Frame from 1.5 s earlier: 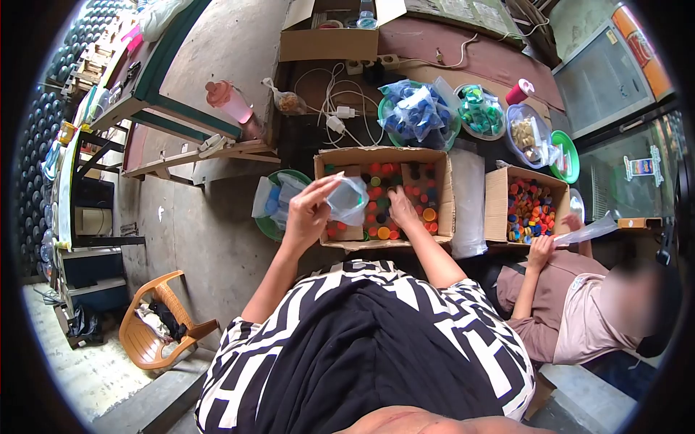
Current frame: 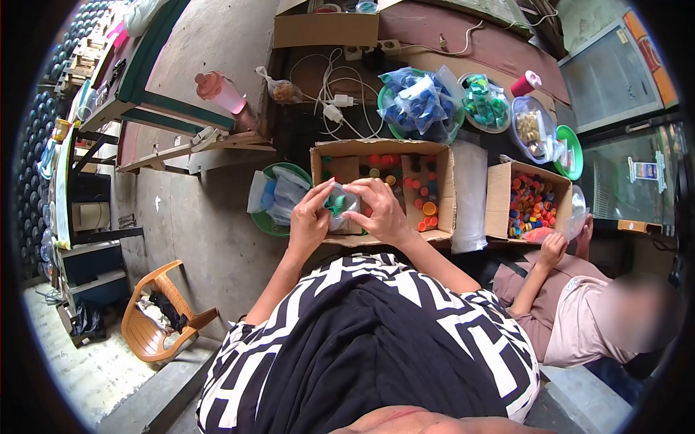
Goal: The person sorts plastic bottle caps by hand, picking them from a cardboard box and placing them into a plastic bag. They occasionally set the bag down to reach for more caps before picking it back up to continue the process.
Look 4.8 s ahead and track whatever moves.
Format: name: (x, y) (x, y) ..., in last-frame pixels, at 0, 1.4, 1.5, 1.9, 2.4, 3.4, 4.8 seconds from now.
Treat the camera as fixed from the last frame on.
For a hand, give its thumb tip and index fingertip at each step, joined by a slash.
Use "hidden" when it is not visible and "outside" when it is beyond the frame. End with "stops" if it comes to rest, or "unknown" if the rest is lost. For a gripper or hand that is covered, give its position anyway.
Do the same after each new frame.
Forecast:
clear plastic bag of green caps: (340, 205) (319, 212) (319, 212) (325, 212) (340, 218) (322, 223) (332, 214)
green bottle cap: hidden (369, 218) (368, 213) (367, 206) (364, 193) hidden hidden
left hand: (322, 208)/(334, 182) (300, 217)/(308, 190) (299, 218)/(308, 191) (306, 218)/(316, 192) (320, 220)/(333, 196) (305, 237)/(311, 211) (314, 220)/(324, 193)
right hand: (352, 203)/(355, 184) (372, 212)/(370, 205) (373, 211)/(373, 203) (372, 210)/(371, 201) (368, 190)/(369, 188) (333, 174)/(325, 161) (357, 175)/(359, 170)

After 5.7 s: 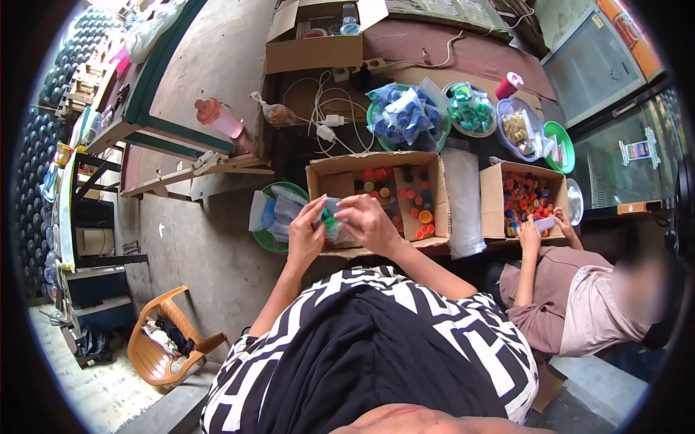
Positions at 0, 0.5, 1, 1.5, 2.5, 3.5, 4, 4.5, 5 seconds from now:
clear plastic bag of green caps: (332, 220) (335, 217) (340, 217) (338, 221) hidden (336, 222) (316, 212) stops
right hand: (344, 219)/(344, 214) (396, 186)/(392, 178) (387, 184)/(390, 178) (371, 174)/(375, 173) (371, 215)/(375, 206) (363, 210)/(367, 194) (358, 220)/(362, 216) (356, 225)/(348, 219) (392, 221)/(391, 219)

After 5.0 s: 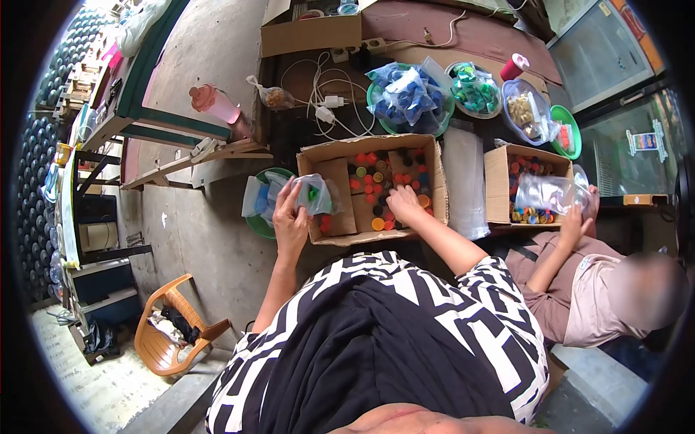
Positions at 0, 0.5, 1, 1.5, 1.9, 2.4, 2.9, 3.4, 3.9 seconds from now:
clear plastic bag of green caps: (314, 195) (318, 200) (333, 197) (336, 192) (340, 192) (339, 193) (326, 169) (338, 157) (346, 153)
teal bottle cap: hidden hidden hidden (391, 205) (370, 221) (374, 176) hidden hidden hidden
olive green bottle cap: (362, 171) (362, 171) (362, 171) (362, 171) (362, 171) (369, 170) (375, 168) (380, 167) (343, 159)
left hand: (301, 206)/(302, 179) (309, 211)/(312, 191) (322, 209)/(329, 190) (323, 203)/(326, 175) (327, 204)/(333, 174) (325, 205)/(331, 175) (309, 183)/(315, 147) (321, 168)/(329, 133) (330, 161)/(340, 127)
right hand: (395, 204)/(394, 202) (392, 203)/(393, 203) (405, 206)/(404, 203) (398, 192)/(393, 192) (376, 221)/(378, 206) (368, 189)/(372, 173) (376, 178)/(372, 168) (377, 173)/(383, 159) (374, 163)/(378, 146)

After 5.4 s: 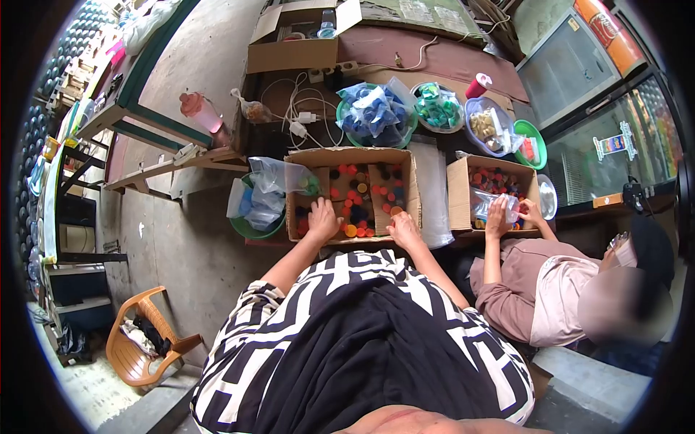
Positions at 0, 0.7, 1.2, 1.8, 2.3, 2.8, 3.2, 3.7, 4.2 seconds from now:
left hand: (339, 216)/(329, 202) (324, 217)/(317, 199) (316, 217)/(318, 200) (315, 216)/(318, 201) (318, 216)/(317, 202) (316, 217)/(317, 200) (312, 211)/(315, 200) (310, 208)/(313, 199) (317, 211)/(322, 200)
right hand: (388, 225)/(392, 216) (396, 186)/(395, 181) (393, 199)/(392, 198) (385, 169)/(389, 173) (389, 191)/(388, 187) (350, 209)/(338, 205) (331, 219)/(328, 217) (324, 229)/(325, 227) (329, 199)/(322, 192)

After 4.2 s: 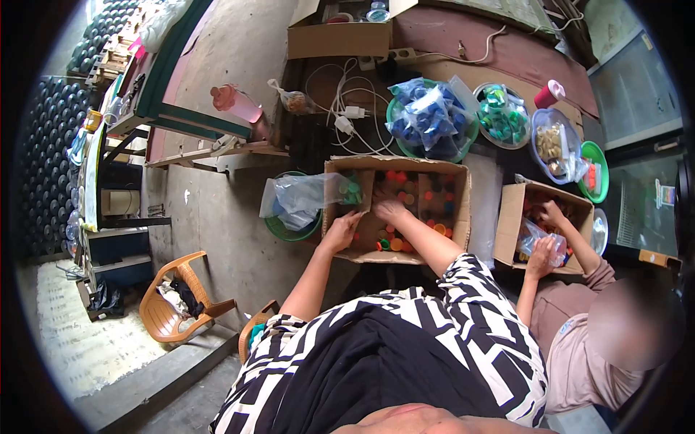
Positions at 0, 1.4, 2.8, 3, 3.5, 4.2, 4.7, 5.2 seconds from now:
clear plastic bag of green caps: (320, 190) (320, 190) (341, 200) (358, 196) (367, 194) (375, 204) (337, 197) (341, 197)
left hand: (356, 221)/(362, 209) (327, 213)/(328, 226) (336, 201)/(338, 185) (345, 196)/(350, 182) (355, 195)/(349, 179) (360, 205)/(370, 187) (321, 202)/(325, 180) (326, 203)/(331, 182)
right hand: (372, 203)/(366, 195) (411, 206)/(415, 200) (398, 222)/(399, 209) (401, 218)/(399, 215) (407, 223)/(410, 217) (367, 208)/(370, 178) (383, 240)/(380, 237) (392, 236)/(390, 231)

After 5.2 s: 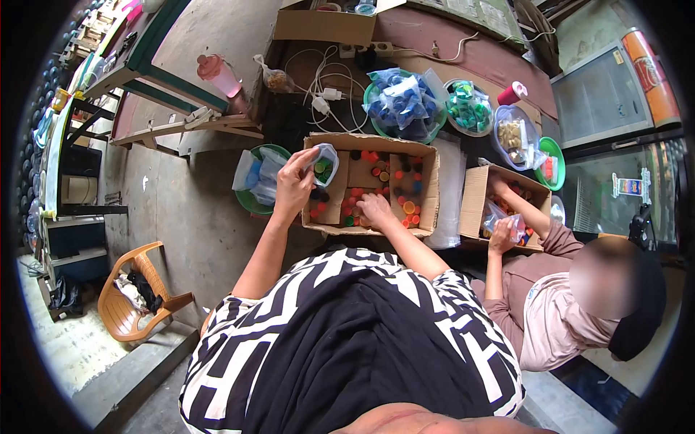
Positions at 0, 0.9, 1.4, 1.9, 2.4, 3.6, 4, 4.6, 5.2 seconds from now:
clear plastic bag of green caps: (323, 165) (327, 166) (325, 166) (306, 164) stops
dark green bottle cap: (349, 221) (352, 187) (356, 153) hidden hidden hidden hidden hidden hidden
left hand: (311, 167)/(319, 146) (317, 168)/(325, 149) (315, 170)/(323, 148) (283, 164)/(268, 142) (316, 204)/(302, 183) (314, 205)/(302, 183) (386, 221)/(394, 214) (369, 218)/(377, 214) (383, 217)/(387, 215)
right hand: (363, 211)/(361, 207) (345, 220)/(351, 208) (354, 157)/(359, 145) (397, 196)/(405, 181) (388, 203)/(404, 184) (400, 198)/(408, 187) (405, 196)/(408, 187) stops

